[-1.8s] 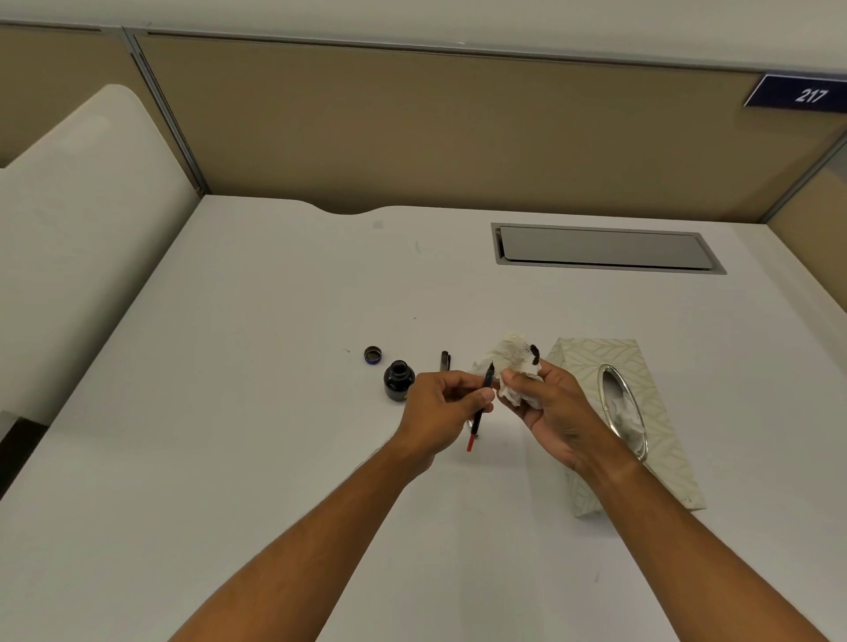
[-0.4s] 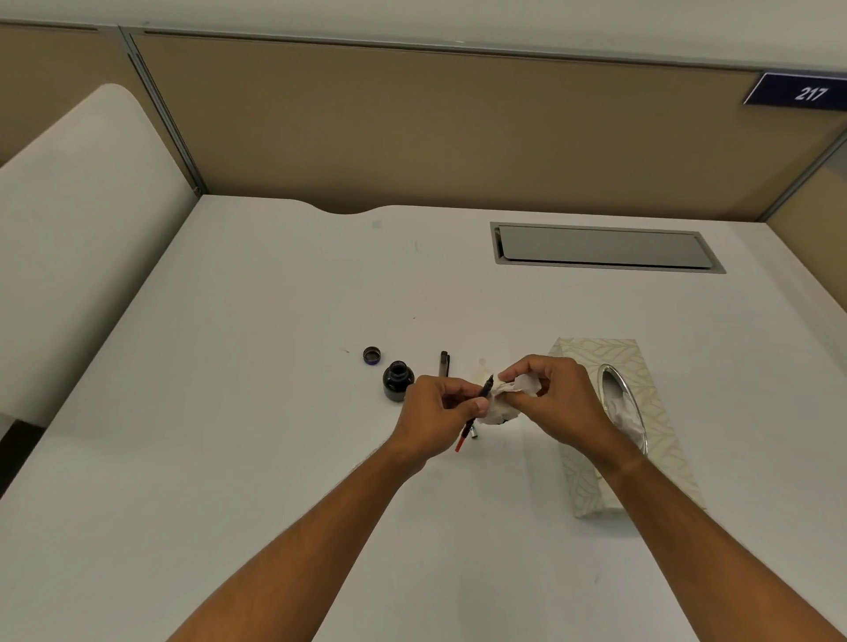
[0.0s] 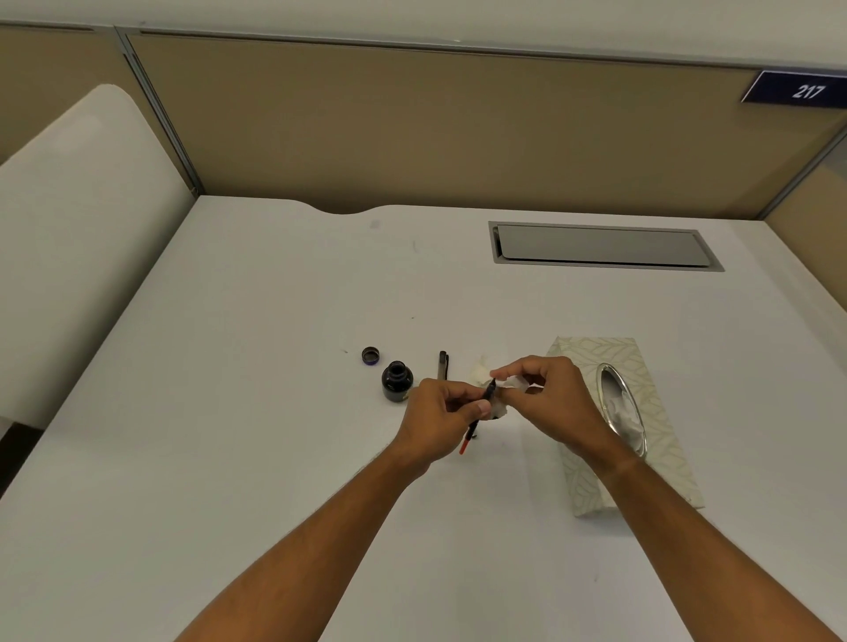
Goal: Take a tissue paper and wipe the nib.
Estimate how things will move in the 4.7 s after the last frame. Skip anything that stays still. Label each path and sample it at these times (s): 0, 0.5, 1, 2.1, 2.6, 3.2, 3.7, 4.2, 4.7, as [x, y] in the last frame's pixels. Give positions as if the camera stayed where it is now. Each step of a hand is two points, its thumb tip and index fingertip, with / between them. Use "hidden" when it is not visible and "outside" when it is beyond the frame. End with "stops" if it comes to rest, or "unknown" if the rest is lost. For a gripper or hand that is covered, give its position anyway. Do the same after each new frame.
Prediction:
crumpled white tissue: [495, 394] [490, 386] [487, 385] [482, 379] [483, 375] stops
black pen nib section with red-tipped ink cartridge: [478, 416] [477, 416] [479, 420] [479, 418] [476, 416] [478, 420] [481, 425] [481, 398] [478, 406]
left hand: [483, 404]/[490, 393] [482, 406]/[490, 396] [486, 405]/[496, 398] [488, 404]/[492, 395] [480, 402]/[497, 400] [483, 400]/[501, 404] [487, 407]/[504, 412] [491, 388]/[490, 381] [486, 395]/[496, 391]

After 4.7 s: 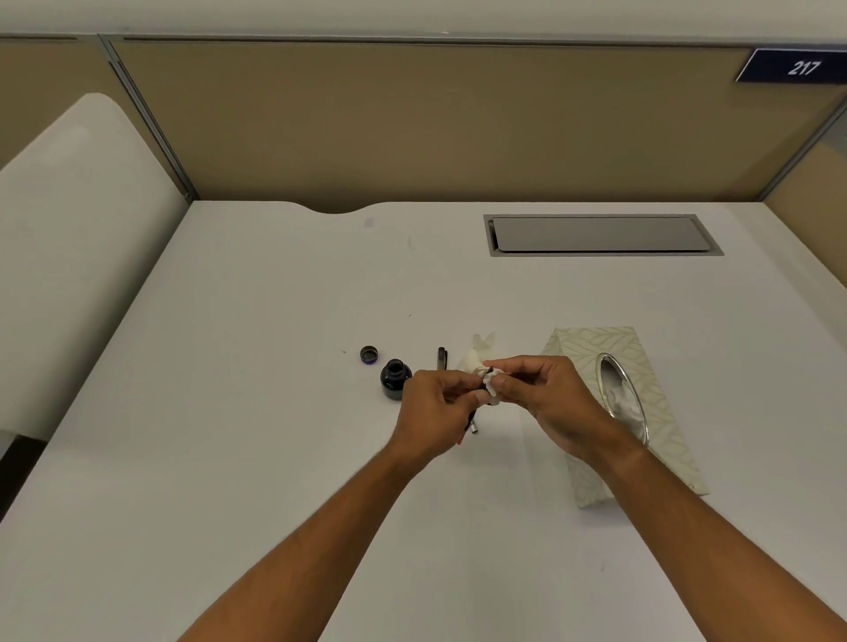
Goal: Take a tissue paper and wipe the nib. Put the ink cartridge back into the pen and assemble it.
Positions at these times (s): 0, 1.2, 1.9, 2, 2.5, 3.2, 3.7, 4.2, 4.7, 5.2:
crumpled white tissue: [480, 367] [457, 371] [481, 362] [488, 360] [484, 406] [441, 378] [437, 376] [442, 381] [400, 377] [384, 360]
black pen nib section with red-tipped ink cartridge: [476, 401] [492, 423] [483, 417] [480, 417] [497, 434] [474, 418] [467, 410] [477, 430] [442, 409] [424, 379]
patterned silver pen barrel: [474, 426] [474, 426] [474, 426] [474, 426] hidden hidden hidden hidden [461, 410] [468, 401]
left hand: [485, 390]/[494, 385] [492, 412]/[501, 403] [483, 406]/[492, 399] [480, 406]/[488, 397] [496, 418]/[509, 411] [475, 400]/[485, 397] [467, 393]/[478, 390] [478, 409]/[492, 410] [437, 390]/[448, 385] [418, 359]/[427, 355]
right hand: [492, 380]/[484, 367] [478, 388]/[473, 380] [499, 354]/[498, 359] [511, 348]/[511, 354] [479, 376]/[478, 382] [476, 400]/[460, 357] [465, 391]/[474, 390] [472, 382]/[462, 377] [457, 417]/[472, 424] [469, 414]/[469, 417]

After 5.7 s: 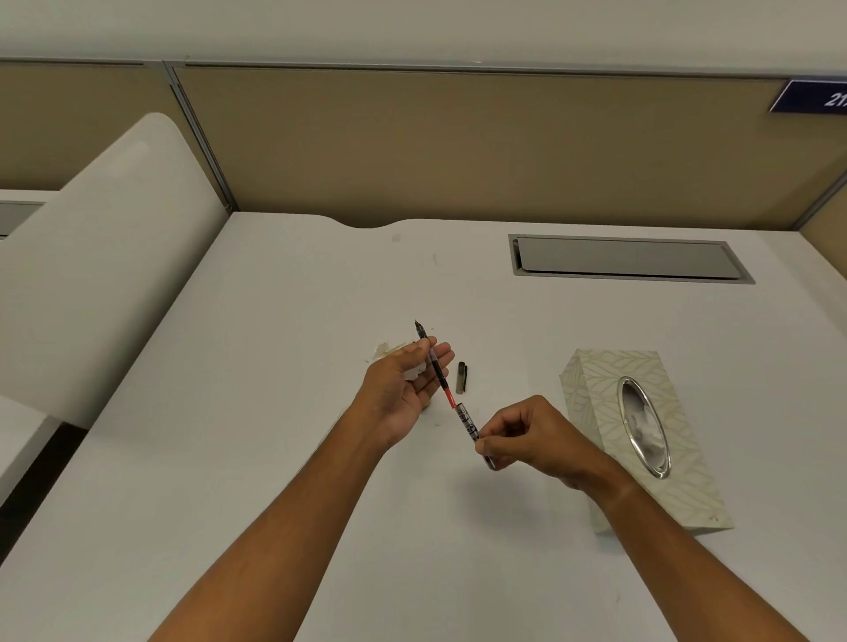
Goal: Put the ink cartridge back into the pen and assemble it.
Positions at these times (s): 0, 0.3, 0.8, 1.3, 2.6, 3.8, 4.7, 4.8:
crumpled white tissue: [393, 353] [391, 353] [411, 371] [415, 377] [418, 381] stops
black pen nib section with red-tipped ink cartridge: [435, 364] [435, 363] [448, 365] [453, 370] [461, 369] stops
patterned silver pen barrel: [474, 433] [475, 435] [472, 411] [476, 422] [484, 422] [485, 423] stops
left hand: [428, 347]/[437, 343] [429, 347]/[436, 341] [452, 370]/[459, 369] [458, 377]/[467, 377] [464, 379]/[474, 379] [466, 379]/[478, 378] stops
right hand: [477, 448]/[475, 448] [477, 449]/[476, 449] [475, 421]/[472, 427] [468, 413]/[461, 419] [470, 406]/[466, 407] [461, 411]/[469, 408] [471, 406]/[465, 409] [471, 405]/[462, 406]

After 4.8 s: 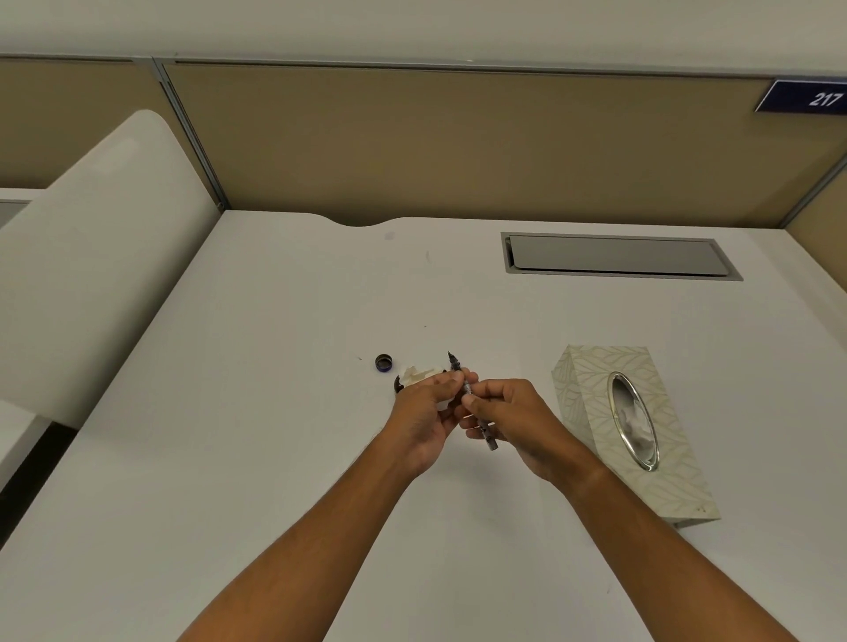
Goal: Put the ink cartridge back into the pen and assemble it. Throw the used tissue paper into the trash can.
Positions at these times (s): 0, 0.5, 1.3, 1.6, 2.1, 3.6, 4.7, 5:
crumpled white tissue: [417, 377] [413, 374] [411, 371] [412, 372] [411, 370] [415, 395] [416, 406] [429, 416]
black pen nib section with red-tipped ink cartridge: [457, 367] [453, 371] [452, 369] [453, 372] [449, 372] [476, 396] stops
patterned silver pen barrel: [482, 418] [478, 420] [470, 404] [473, 432] [473, 427] [481, 438] [482, 447] [482, 447]
left hand: [461, 379]/[473, 377] [459, 374]/[471, 381] [458, 376]/[467, 379] [458, 377]/[469, 385] [457, 376]/[469, 386] [415, 365]/[452, 388] [425, 373]/[457, 413] [439, 384]/[461, 448]
right hand: [463, 400]/[454, 402] [459, 405]/[460, 413] [456, 402]/[461, 414] [457, 406]/[452, 418] [451, 411]/[462, 429] [480, 428]/[489, 435] [468, 392]/[467, 401] [429, 389]/[426, 419]

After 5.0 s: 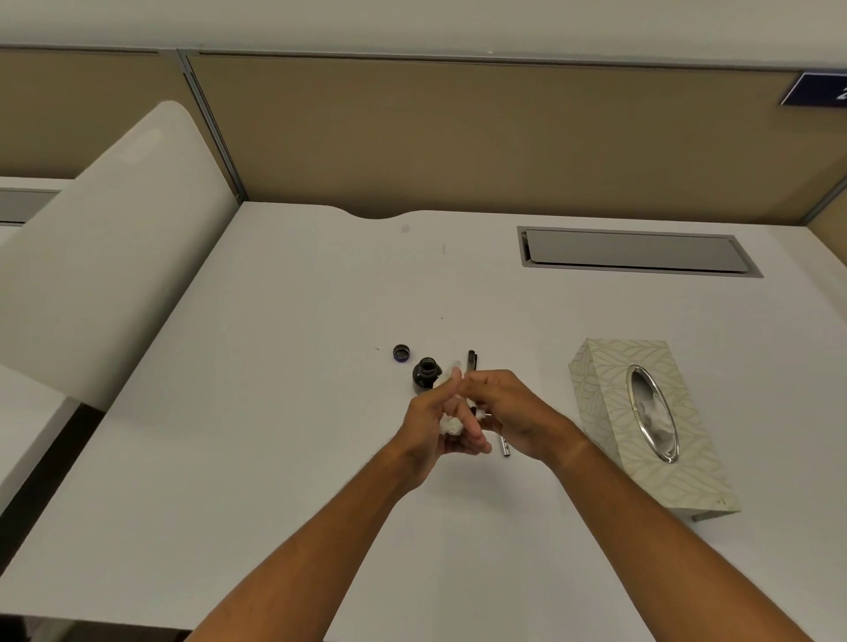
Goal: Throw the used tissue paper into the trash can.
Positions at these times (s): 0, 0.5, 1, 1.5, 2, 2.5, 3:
crumpled white tissue: [450, 404] [450, 402] [394, 437] [281, 525] outside outside outside
left hand: [462, 371]/[483, 435] [397, 376]/[447, 388] [388, 429]/[387, 424] [283, 542]/[257, 514] outside outside outside
right hand: [450, 377]/[447, 407] [462, 401]/[452, 389] [419, 427]/[395, 428] [288, 534]/[281, 516] outside outside outside

